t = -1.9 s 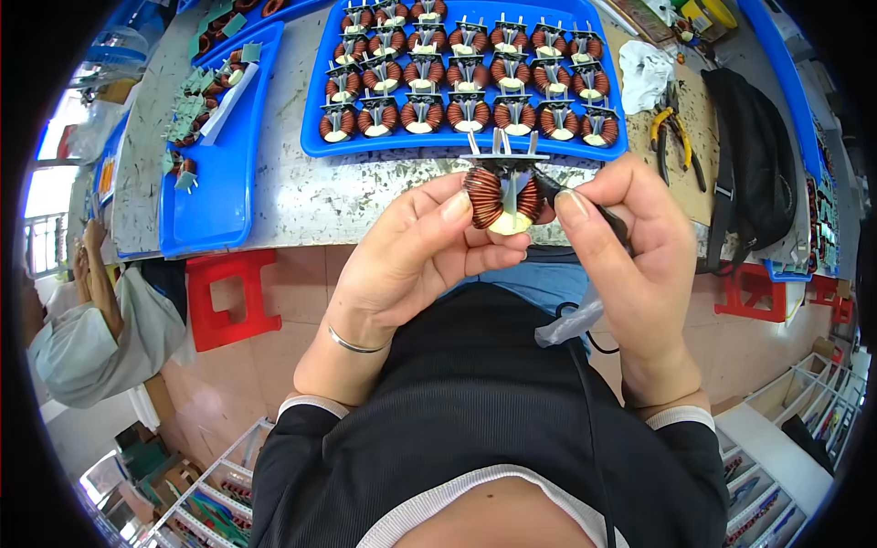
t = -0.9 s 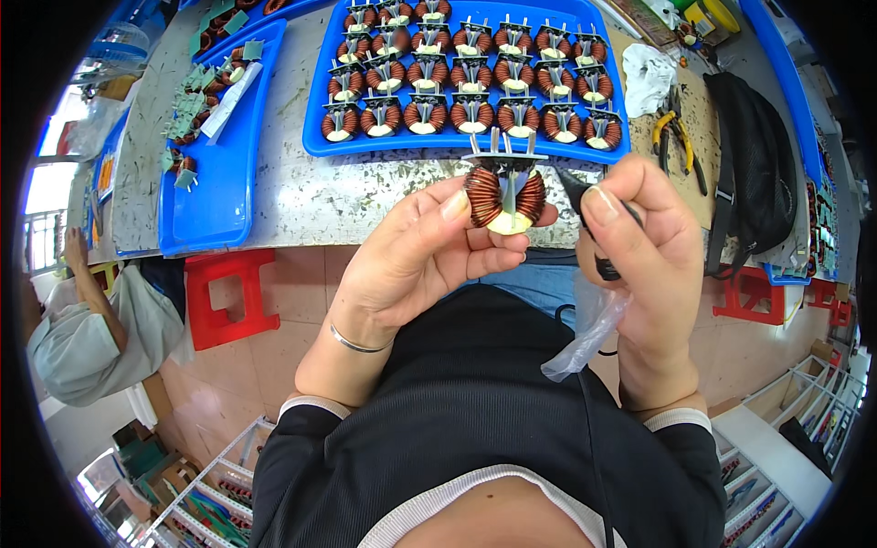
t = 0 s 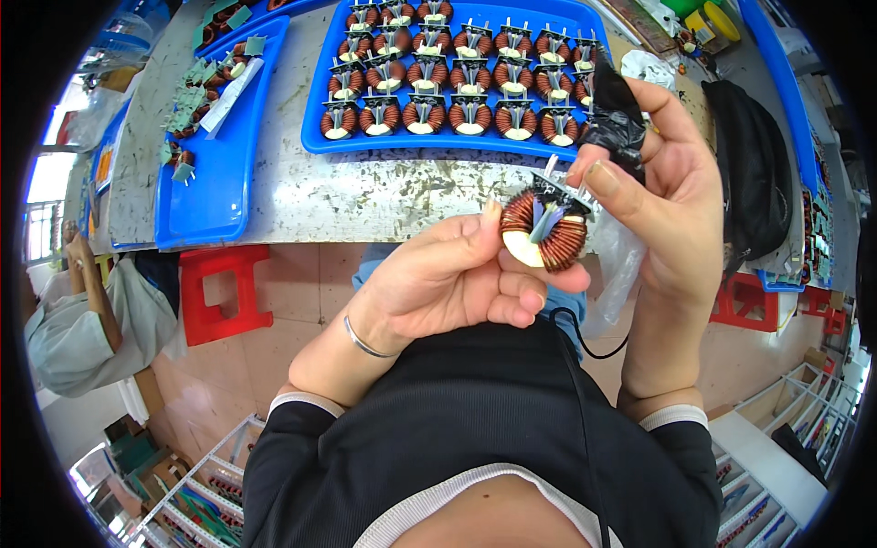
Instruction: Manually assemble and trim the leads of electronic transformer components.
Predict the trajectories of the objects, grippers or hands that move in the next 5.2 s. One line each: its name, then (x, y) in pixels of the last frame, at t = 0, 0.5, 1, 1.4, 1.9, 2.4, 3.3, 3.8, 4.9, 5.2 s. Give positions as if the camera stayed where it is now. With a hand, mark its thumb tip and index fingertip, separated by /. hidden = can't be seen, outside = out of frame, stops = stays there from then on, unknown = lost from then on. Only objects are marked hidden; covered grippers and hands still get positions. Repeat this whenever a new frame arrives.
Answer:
copper-wound toroidal coil with pinned base: (545, 223) (532, 208) (522, 191) (513, 185) (510, 181) (484, 166) (417, 191) stops
plastic piping bag of black glue: (615, 121) (604, 115) (680, 188) (653, 211) (594, 214) (616, 196) (660, 158) (639, 226) (633, 138) (642, 156)
left hand: (478, 199)/(565, 226) (532, 258)/(509, 183) (507, 208)/(526, 192) (498, 208)/(521, 181) (509, 214)/(482, 183) (479, 197)/(461, 176) (430, 217)/(398, 189) (596, 264)/(585, 193) (613, 213)/(615, 249) (615, 228)/(603, 286)
right hand: (591, 164)/(606, 81) (565, 167)/(593, 76) (677, 191)/(657, 166) (661, 214)/(643, 194) (576, 208)/(581, 195) (610, 193)/(600, 182) (649, 188)/(653, 132) (614, 251)/(612, 217) (632, 200)/(614, 184) (618, 222)/(607, 229)

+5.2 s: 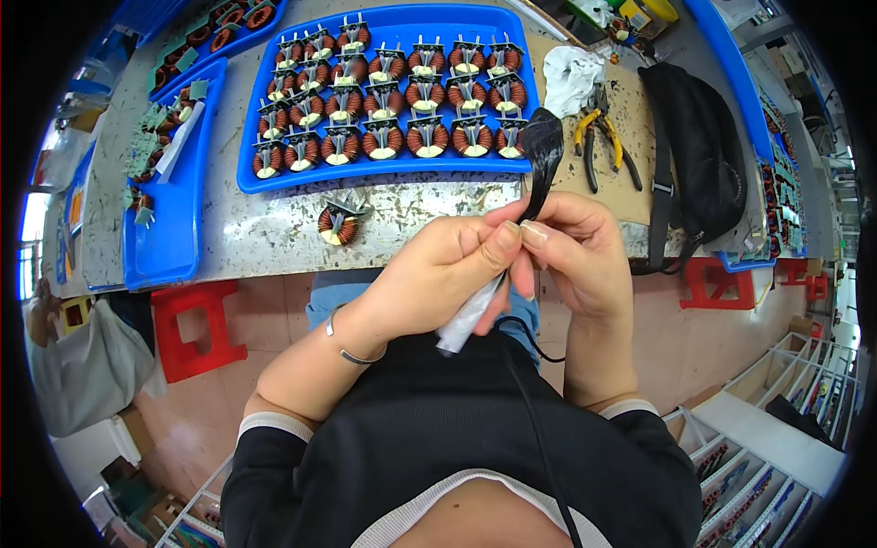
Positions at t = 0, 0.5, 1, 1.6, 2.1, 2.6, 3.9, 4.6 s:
copper-wound toroidal coil with pinned base: (340, 221) (340, 221) (340, 221) (340, 221) (340, 221) (340, 221) (333, 222) (386, 256)
plastic piping bag of black glue: (543, 153) (567, 175) (571, 188) (573, 183) (547, 185) (568, 183) (504, 242) (474, 278)
left hand: (517, 234)/(517, 294) (523, 267)/(500, 318) (523, 289)/(497, 332) (508, 303)/(481, 334) (486, 277)/(467, 311) (486, 288)/(467, 318) (352, 243)/(317, 214) (408, 293)/(382, 249)
right hand: (524, 227)/(515, 235) (543, 221)/(536, 251) (569, 204)/(552, 223) (588, 190)/(578, 222) (513, 237)/(500, 216) (549, 190)/(527, 182) (509, 237)/(506, 232) (478, 290)/(484, 264)

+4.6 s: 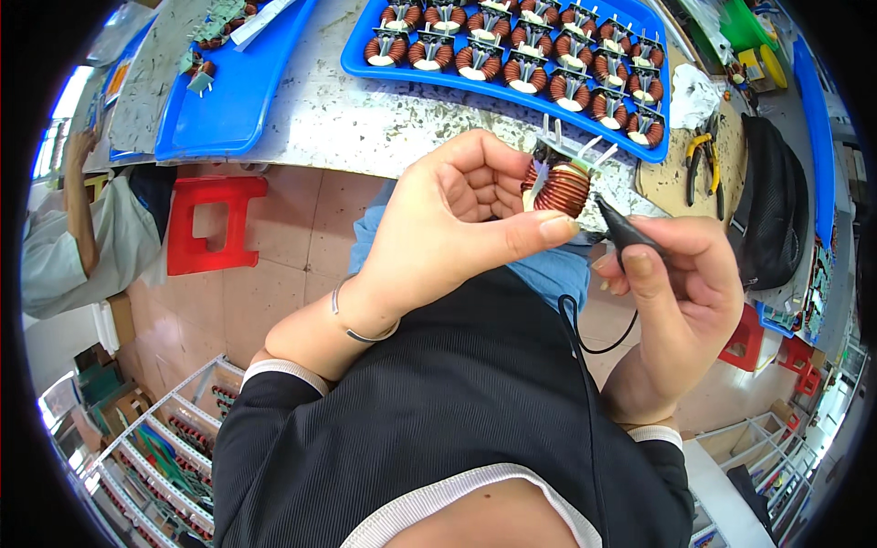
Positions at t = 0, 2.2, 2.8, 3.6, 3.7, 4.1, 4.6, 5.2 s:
copper-wound toroidal coil with pinned base: (556, 184) (546, 193) (544, 189) (547, 192) (546, 194) stops
plastic piping bag of black glue: (632, 240) hidden (612, 224) hidden hidden hidden (608, 219) (603, 226)
left hand: (560, 231)/(533, 177) (543, 251)/(512, 175) (545, 245)/(510, 176) (542, 237)/(512, 192) (542, 238)/(510, 194) (546, 239)/(509, 192) (546, 244)/(503, 189) (541, 248)/(498, 181)

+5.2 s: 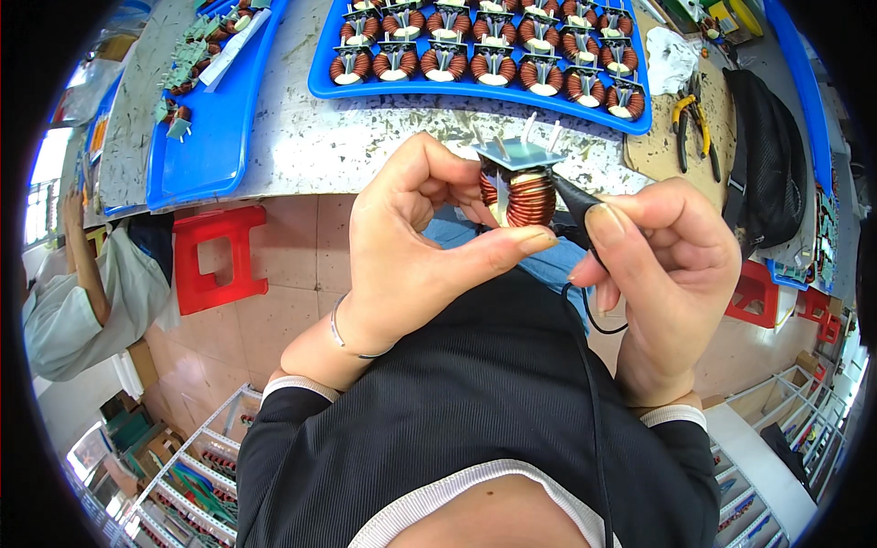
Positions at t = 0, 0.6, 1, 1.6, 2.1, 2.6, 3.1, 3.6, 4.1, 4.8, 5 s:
left hand: (530, 244)/(476, 184) (534, 238)/(478, 184) (530, 243)/(473, 182) (521, 233)/(489, 191) (521, 224)/(519, 198) (505, 216)/(532, 186) (515, 224)/(506, 192) (514, 224)/(513, 188) (502, 220)/(531, 177) (492, 216)/(538, 179) (494, 218)/(539, 180)

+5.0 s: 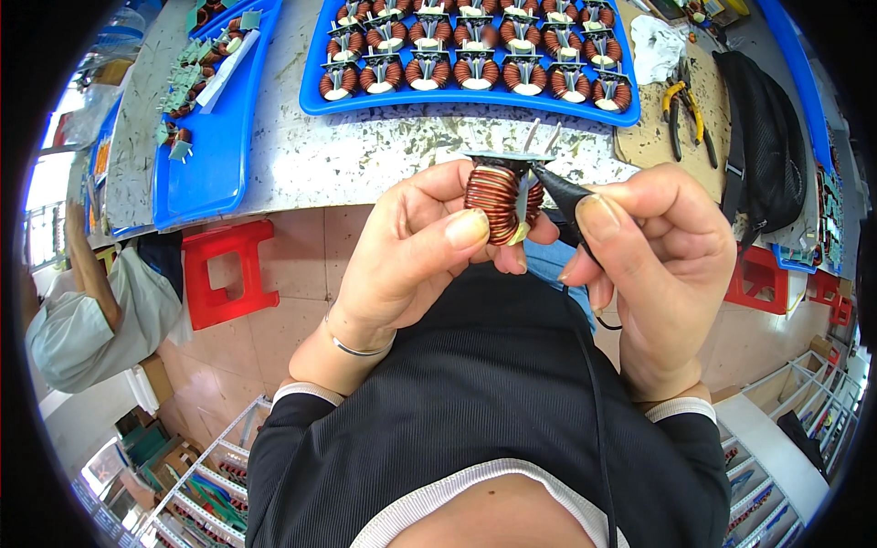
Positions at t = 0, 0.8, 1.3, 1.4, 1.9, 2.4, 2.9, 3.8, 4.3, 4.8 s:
left hand: (469, 221)/(520, 180) (466, 220)/(518, 180) (442, 206)/(518, 192) (448, 210)/(521, 192) (474, 233)/(507, 185) (494, 243)/(495, 184) (478, 232)/(499, 171) (457, 218)/(521, 184) (462, 220)/(515, 186) (463, 222)/(515, 176)
right hand: (599, 200)/(603, 203) (590, 211)/(596, 209) (580, 212)/(585, 189) (578, 215)/(584, 189) (579, 219)/(581, 202) (581, 209)/(587, 204) (587, 195)/(595, 198) (583, 205)/(590, 201) (583, 202)/(586, 203) (589, 198)/(596, 202)

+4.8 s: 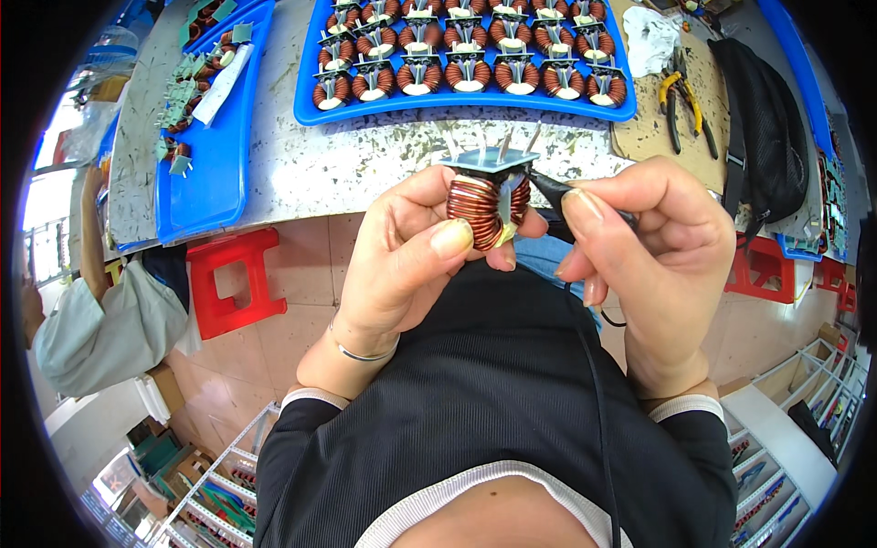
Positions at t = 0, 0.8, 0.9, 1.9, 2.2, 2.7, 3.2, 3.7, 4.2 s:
copper-wound toroidal coil with pinned base: (488, 200) (488, 194) (489, 193) (491, 196) (487, 196) (487, 192) (481, 185) (487, 164) (489, 180)
plastic piping bag of black glue: (569, 200) (567, 203) (571, 202) (562, 205) (565, 202) (564, 202) (568, 193) (577, 186) (544, 185)
left hand: (454, 229)/(508, 179) (417, 200)/(515, 190) (418, 200)/(515, 190) (467, 231)/(506, 178) (464, 226)/(501, 177) (424, 197)/(515, 190) (431, 200)/(503, 174) (421, 173)/(511, 166) (447, 202)/(501, 169)
right hand: (582, 198)/(590, 202) (580, 204)/(584, 204) (581, 205)/(586, 205) (573, 207)/(577, 200) (576, 205)/(580, 198) (577, 212)/(580, 198) (576, 201)/(579, 189) (583, 195)/(588, 170) (550, 189)/(551, 173)

